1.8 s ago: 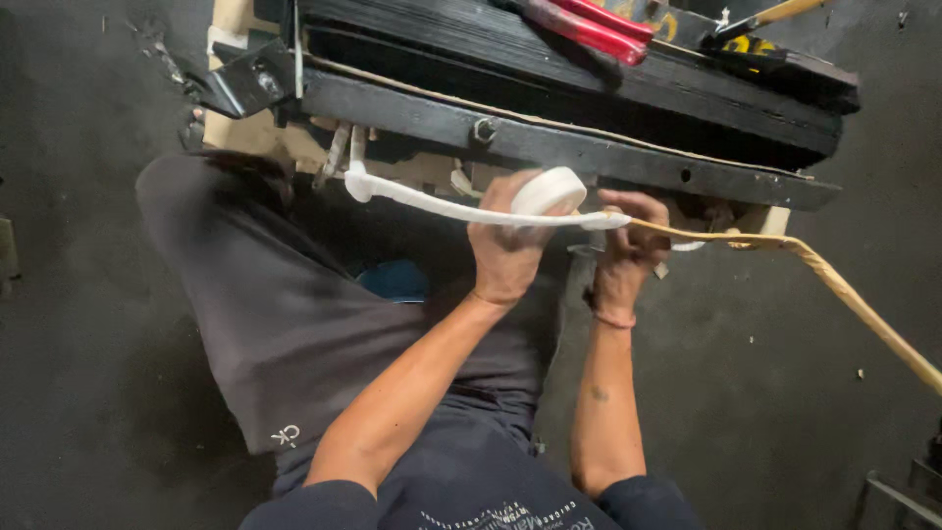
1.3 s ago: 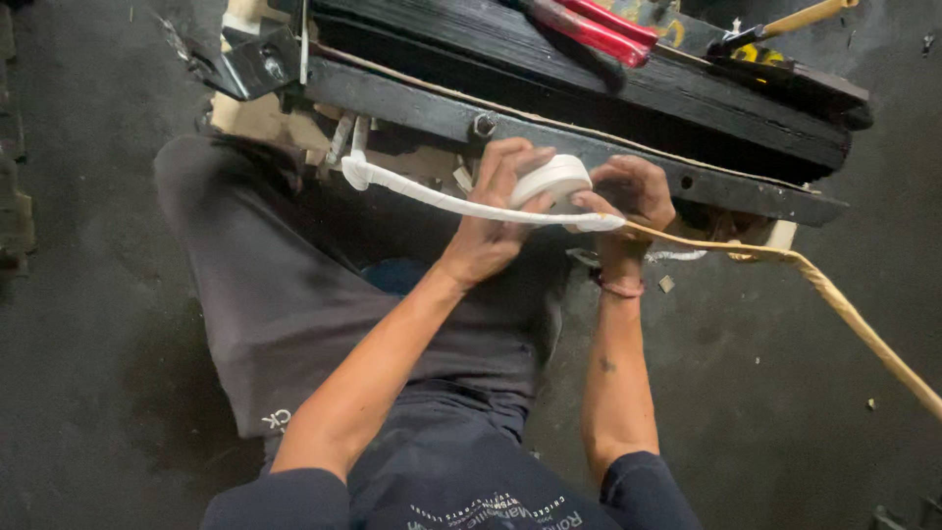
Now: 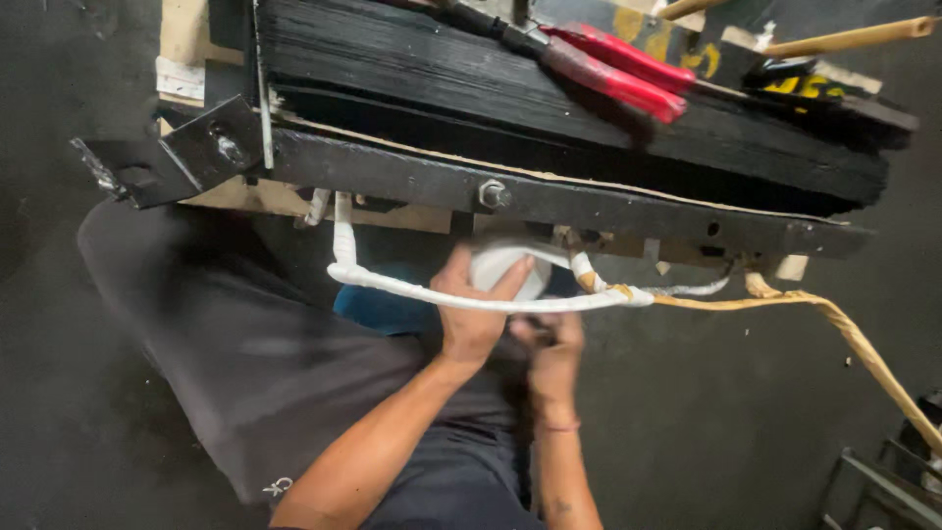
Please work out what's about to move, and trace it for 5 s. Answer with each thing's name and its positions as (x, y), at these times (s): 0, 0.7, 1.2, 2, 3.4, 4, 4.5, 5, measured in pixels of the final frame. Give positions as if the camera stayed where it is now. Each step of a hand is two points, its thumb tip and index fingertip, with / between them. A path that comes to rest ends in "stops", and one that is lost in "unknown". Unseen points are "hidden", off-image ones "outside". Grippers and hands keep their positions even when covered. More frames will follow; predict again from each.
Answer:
roll of white tape: (509, 275) (542, 255) (586, 234) (637, 256) (545, 255) (532, 262) (593, 213) (632, 204)
left hand: (529, 264)/(508, 255) (562, 268)/(525, 218) (556, 247)/(539, 216) (559, 237)/(558, 227) (536, 239)/(529, 225) (540, 242)/(540, 223) (599, 226)/(583, 179) (597, 221)/(591, 193)
right hand: (523, 322)/(540, 302) (576, 251)/(609, 204) (606, 243)/(643, 197) (624, 264)/(633, 240) (542, 266)/(502, 235) (550, 250)/(539, 219) (590, 246)/(629, 223) (618, 205)/(661, 179)

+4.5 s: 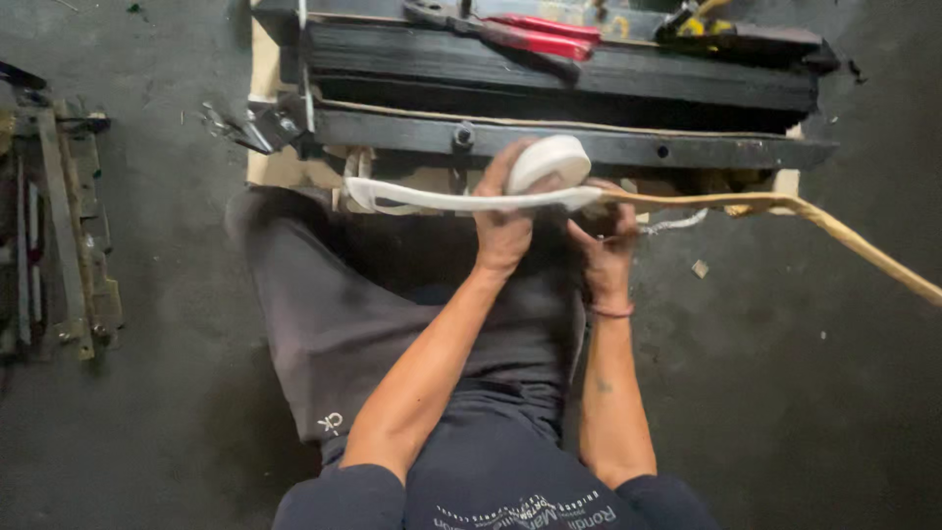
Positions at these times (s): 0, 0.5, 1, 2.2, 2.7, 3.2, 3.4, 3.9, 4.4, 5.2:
roll of white tape: (548, 169) (586, 163) (582, 158) (511, 245) (571, 160) (578, 261) (586, 255) (521, 228) (554, 157) (611, 230)
left hand: (555, 179)/(532, 143) (553, 176)/(538, 149) (578, 211)/(578, 189) (525, 250)/(498, 219) (570, 167)/(549, 113) (578, 240)/(587, 223) (587, 227)/(589, 223) (529, 231)/(498, 200) (552, 171)/(541, 110) (608, 205)/(619, 193)
right hand: (572, 220)/(602, 194) (581, 173)/(612, 145) (593, 171)/(616, 153) (563, 253)/(555, 241) (583, 178)/(617, 133) (558, 268)/(580, 246) (561, 263)/(572, 247) (566, 251)/(562, 235) (571, 171)/(588, 134) (588, 237)/(608, 218)

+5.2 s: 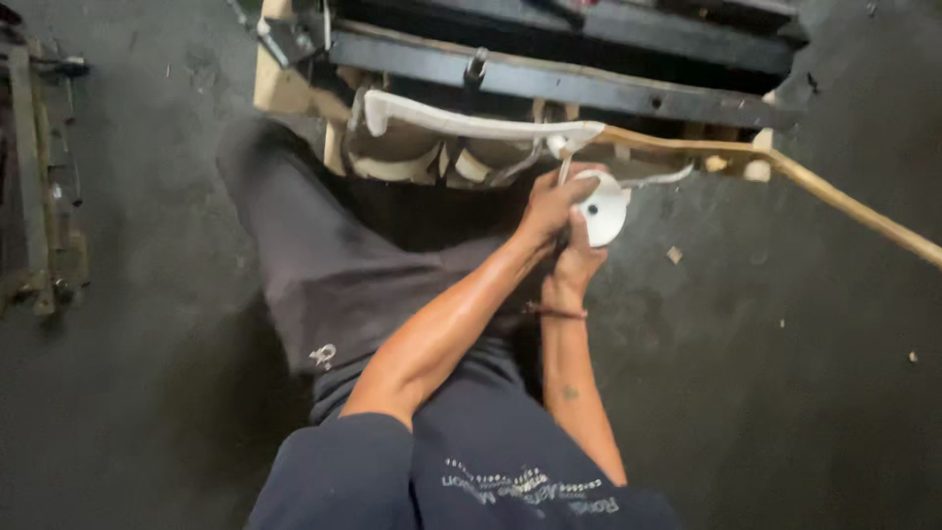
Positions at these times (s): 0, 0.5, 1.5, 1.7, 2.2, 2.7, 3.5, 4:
roll of white tape: (595, 209) (508, 205) (564, 122) (601, 198) (588, 221) (504, 166) (560, 119) (597, 187)
left hand: (592, 183)/(603, 174) (517, 206)/(499, 179) (531, 145)/(509, 100) (542, 193)/(533, 179) (586, 197)/(591, 195) (509, 166)/(492, 142) (538, 135)/(527, 88) (546, 146)/(554, 130)
right hand: (573, 214)/(592, 200) (526, 228)/(522, 207) (581, 147)/(601, 129) (588, 207)/(600, 185) (588, 232)/(588, 213) (521, 204)/(506, 196) (593, 150)/(574, 149) (609, 190)/(595, 177)

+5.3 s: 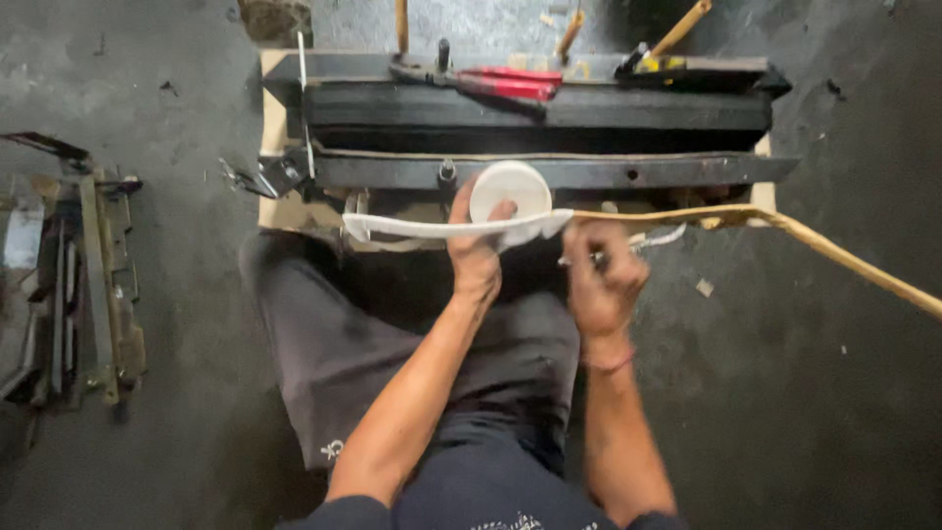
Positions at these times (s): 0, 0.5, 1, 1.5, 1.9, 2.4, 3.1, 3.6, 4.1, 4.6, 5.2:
roll of white tape: (511, 202) (521, 162) (573, 179) (584, 194) (570, 257) (542, 164) (530, 167) (499, 182) (513, 197) (512, 197) (528, 234)
left hand: (509, 201)/(484, 168) (514, 190)/(486, 145) (542, 176)/(544, 143) (557, 181)/(573, 156) (554, 180)/(575, 198) (519, 216)/(482, 169) (511, 204)/(516, 180) (514, 203)/(503, 183) (509, 232)/(514, 208) (524, 234)/(527, 222) (551, 257)/(561, 237)
right hand: (555, 222)/(567, 228) (563, 172)/(591, 147) (577, 231)/(623, 178) (565, 222)/(613, 191) (554, 258)/(592, 249) (512, 187)/(518, 116) (490, 188)/(493, 139) (463, 192)/(473, 132) (590, 234)/(578, 244) (528, 217)/(497, 196) (549, 230)/(522, 227)

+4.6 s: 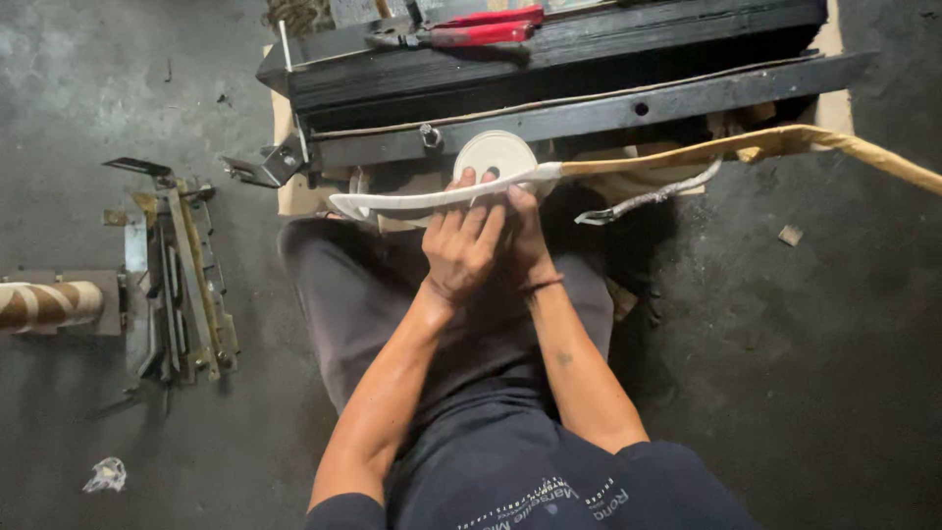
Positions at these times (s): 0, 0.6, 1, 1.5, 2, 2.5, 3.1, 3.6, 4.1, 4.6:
roll of white tape: (495, 172) (510, 209) (555, 180) (604, 150) (602, 156) (583, 231) (593, 240) (492, 139) (511, 199) (514, 217)
left hand: (499, 210)/(501, 196) (526, 231)/(530, 208) (587, 105)/(594, 79) (650, 141)/(640, 93) (654, 125)/(643, 120) (570, 234)/(547, 211) (599, 204)/(599, 187) (488, 213)/(487, 193) (514, 212)/(472, 170) (518, 250)/(518, 199)
right hand: (521, 191)/(491, 174) (540, 202)/(515, 202) (635, 179)/(598, 185) (618, 162)/(605, 143) (604, 176)/(598, 158) (582, 237)/(566, 213) (570, 297)/(642, 261) (490, 158)/(502, 119) (500, 194)/(499, 160) (518, 230)/(538, 203)

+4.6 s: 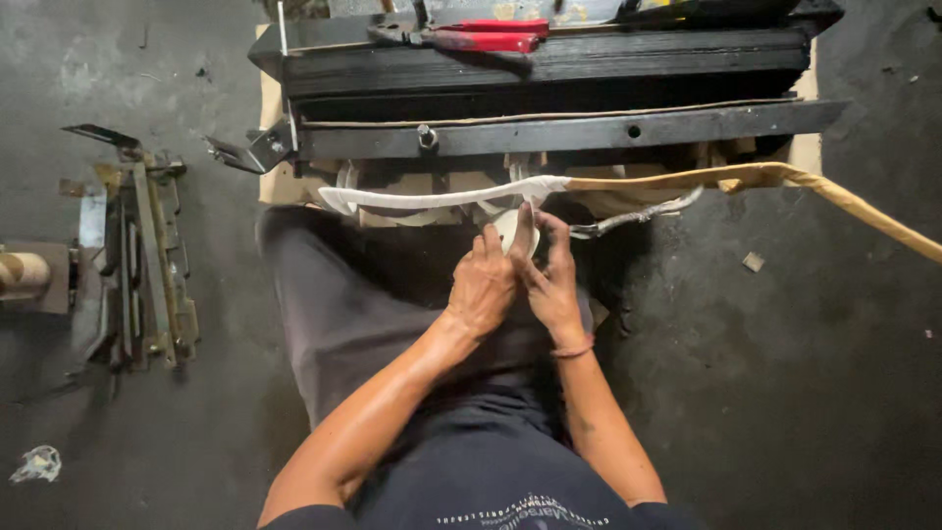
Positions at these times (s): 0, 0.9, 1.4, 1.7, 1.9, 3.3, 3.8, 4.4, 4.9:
roll of white tape: (512, 236) (626, 169) (569, 257) (576, 236) (595, 250) (591, 252) (648, 137) (602, 244) (605, 246)
left hand: (513, 268)/(517, 218) (649, 158)/(670, 119) (583, 265)/(560, 249) (595, 232)/(586, 219) (612, 263)/(596, 223) (620, 235)/(605, 219) (652, 163)/(653, 121) (647, 217)/(645, 213) (630, 235)/(621, 219)
right hand: (515, 249)/(536, 223) (611, 190)/(620, 166) (585, 266)/(571, 239) (606, 257)/(564, 229) (588, 276)/(556, 247) (610, 269)/(563, 246) (610, 220)/(580, 226) (610, 251)/(596, 231) (644, 320)/(641, 326)

